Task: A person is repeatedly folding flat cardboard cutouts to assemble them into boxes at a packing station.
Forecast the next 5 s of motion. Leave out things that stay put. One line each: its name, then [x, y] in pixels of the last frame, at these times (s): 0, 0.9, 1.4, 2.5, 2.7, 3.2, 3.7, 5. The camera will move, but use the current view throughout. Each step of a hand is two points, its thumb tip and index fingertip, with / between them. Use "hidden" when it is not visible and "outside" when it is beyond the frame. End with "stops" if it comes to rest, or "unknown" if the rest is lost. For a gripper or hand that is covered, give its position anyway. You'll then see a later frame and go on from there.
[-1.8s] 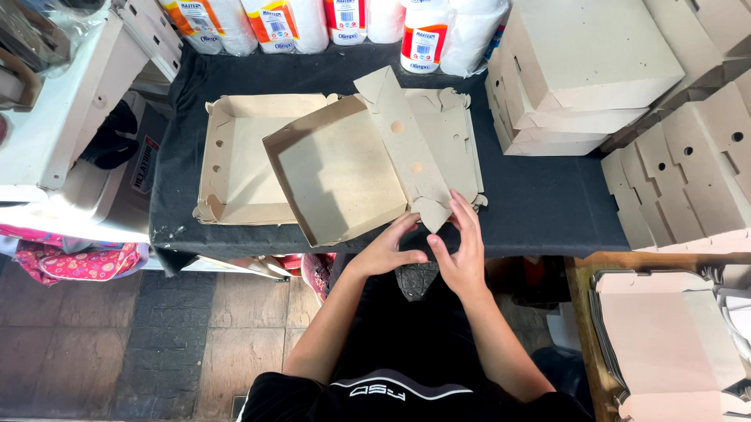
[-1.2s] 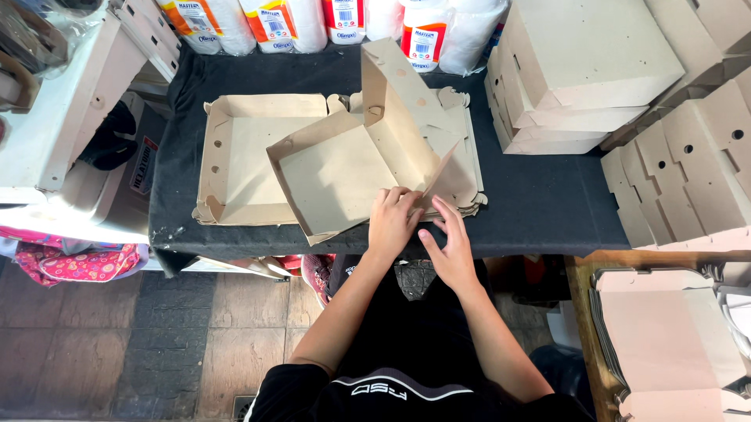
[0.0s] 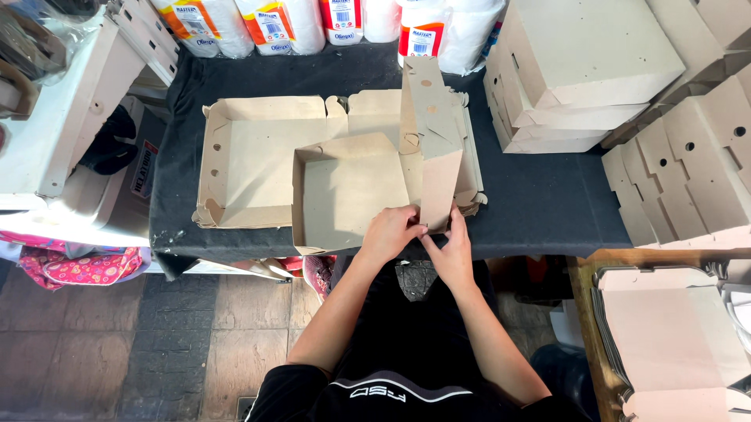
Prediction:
left hand: [425, 231]/[418, 223] [425, 227]/[424, 222] [435, 204]/[422, 201] [394, 153]/[402, 142] [385, 147]/[405, 139] [397, 139]/[385, 125] [410, 146]/[407, 138] [413, 144]/[403, 149]

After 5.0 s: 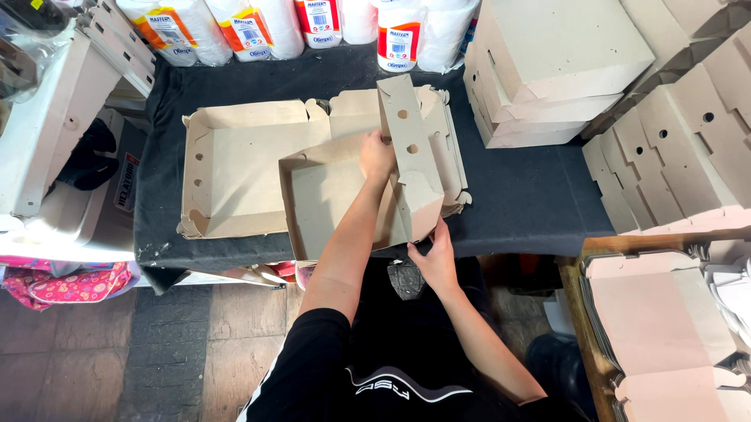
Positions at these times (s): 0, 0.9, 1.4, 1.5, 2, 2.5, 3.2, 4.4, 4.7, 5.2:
brown cardboard box: [385, 182] [392, 177] [392, 181] [392, 182] [394, 178] [396, 176] [407, 178] stops
left hand: [397, 143]/[388, 148] [396, 133]/[391, 141] [393, 132]/[389, 141] [393, 133]/[389, 140] [390, 137]/[388, 138] [366, 147]/[364, 138] [307, 168]/[311, 156] [292, 179]/[295, 167] [296, 176]/[294, 172] [305, 169]/[301, 169]
right hand: [408, 245]/[438, 209] [418, 237]/[451, 210] [431, 235]/[443, 228] [431, 235]/[443, 226] [431, 236]/[445, 232] [431, 230]/[442, 220] [390, 247]/[388, 241] [383, 249]/[378, 242] [383, 249]/[377, 244] [382, 250]/[378, 248]

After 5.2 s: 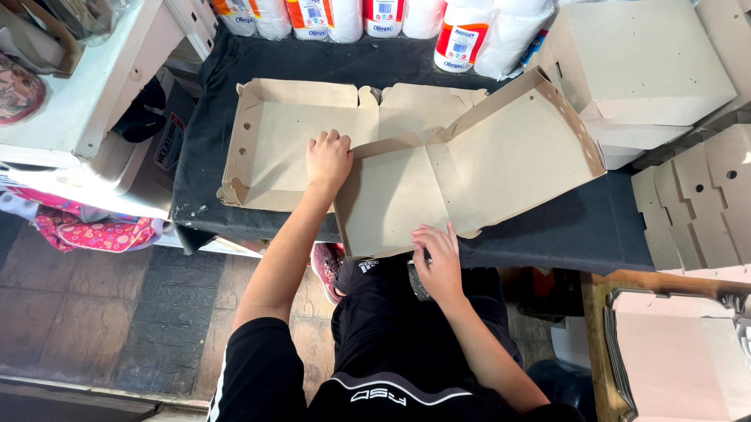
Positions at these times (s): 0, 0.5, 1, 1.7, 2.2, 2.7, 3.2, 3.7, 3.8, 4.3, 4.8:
brown cardboard box: [448, 173] [450, 173] [448, 172] [444, 171] [443, 171] [433, 171] stops
left hand: [347, 154]/[343, 153] [346, 155]/[342, 150] [344, 155]/[342, 152] [332, 150]/[328, 142] [332, 258]/[337, 236] [339, 253]/[340, 254] [329, 244]/[329, 239] [351, 273]/[349, 258] [360, 263]/[357, 251] [369, 255]/[367, 251] [370, 248]/[366, 249]
right hand: [416, 245]/[413, 243] [416, 246]/[413, 245] [416, 247]/[413, 247] [400, 254]/[406, 247] [403, 248]/[407, 246] [401, 247]/[405, 244] stops

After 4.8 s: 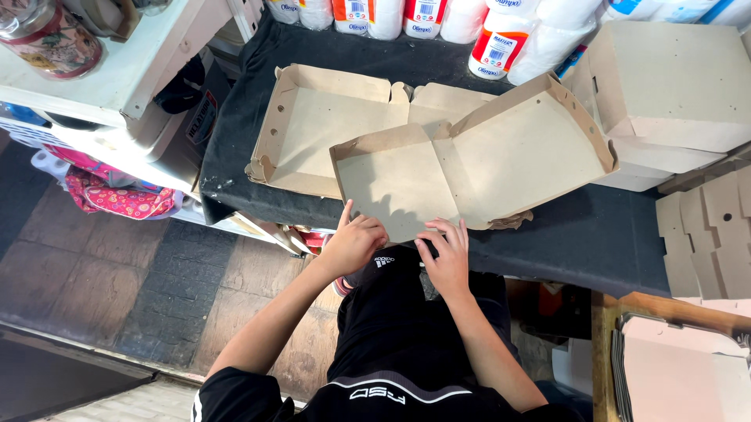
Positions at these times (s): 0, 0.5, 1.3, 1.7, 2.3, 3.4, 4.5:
brown cardboard box: [455, 170] [455, 170] [450, 172] [438, 173] [403, 152] [383, 145] [391, 142]
left hand: [385, 242]/[382, 242] [383, 245]/[378, 237] [340, 236]/[334, 221] [318, 220]/[321, 212] [256, 173]/[268, 168] [313, 185]/[303, 171] [416, 196]/[408, 195]
right hand: [417, 238]/[419, 237] [417, 239]/[420, 237] [445, 240]/[440, 234] [442, 244]/[431, 232] [395, 225]/[389, 205] [387, 214]/[385, 198] [486, 209]/[492, 202]

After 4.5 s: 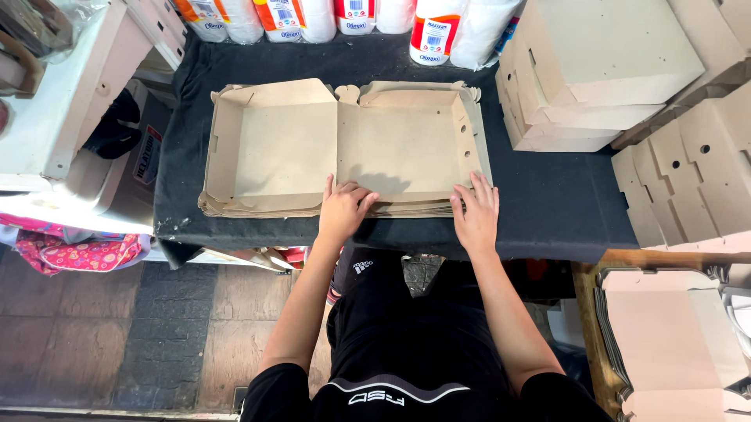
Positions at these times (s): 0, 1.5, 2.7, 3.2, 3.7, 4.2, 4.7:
brown cardboard box: [604, 49] [604, 49] [604, 49] [603, 50] [602, 57] [568, 72] [473, 106]
left hand: [379, 195]/[372, 196] [471, 132]/[458, 105] [562, 110]/[552, 68] [547, 115]/[581, 70] [543, 112]/[563, 76] [507, 140]/[502, 100] [431, 191]/[406, 150]
right hand: [451, 196]/[456, 187] [454, 210]/[457, 196] [457, 210]/[460, 193] [457, 209]/[461, 195] [456, 210]/[461, 193] stops

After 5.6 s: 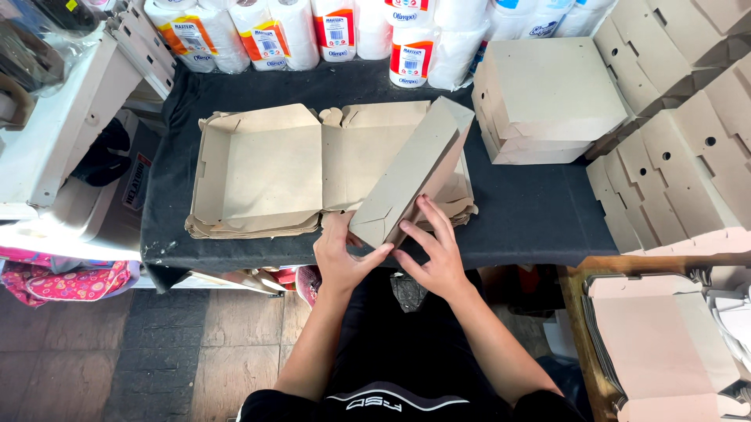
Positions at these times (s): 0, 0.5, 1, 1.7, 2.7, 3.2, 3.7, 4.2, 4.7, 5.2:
brown cardboard box: [413, 173] [421, 192] [424, 196] [403, 171] [378, 181] [379, 182] [377, 179] [388, 175] stops
left hand: [392, 245]/[358, 213] [407, 256]/[373, 215] [404, 260]/[373, 215] [356, 229]/[324, 198] [419, 233]/[428, 239] [419, 232]/[423, 238] [421, 233]/[428, 235] [425, 253]/[425, 238] stops
right hand: [392, 249]/[400, 222] [392, 252]/[420, 218] [391, 255]/[422, 225] [478, 225]/[475, 208] [432, 232]/[444, 207] [430, 233]/[442, 209] [431, 234]/[459, 201] [431, 240]/[451, 212] [418, 253]/[445, 222] [416, 261]/[447, 225]

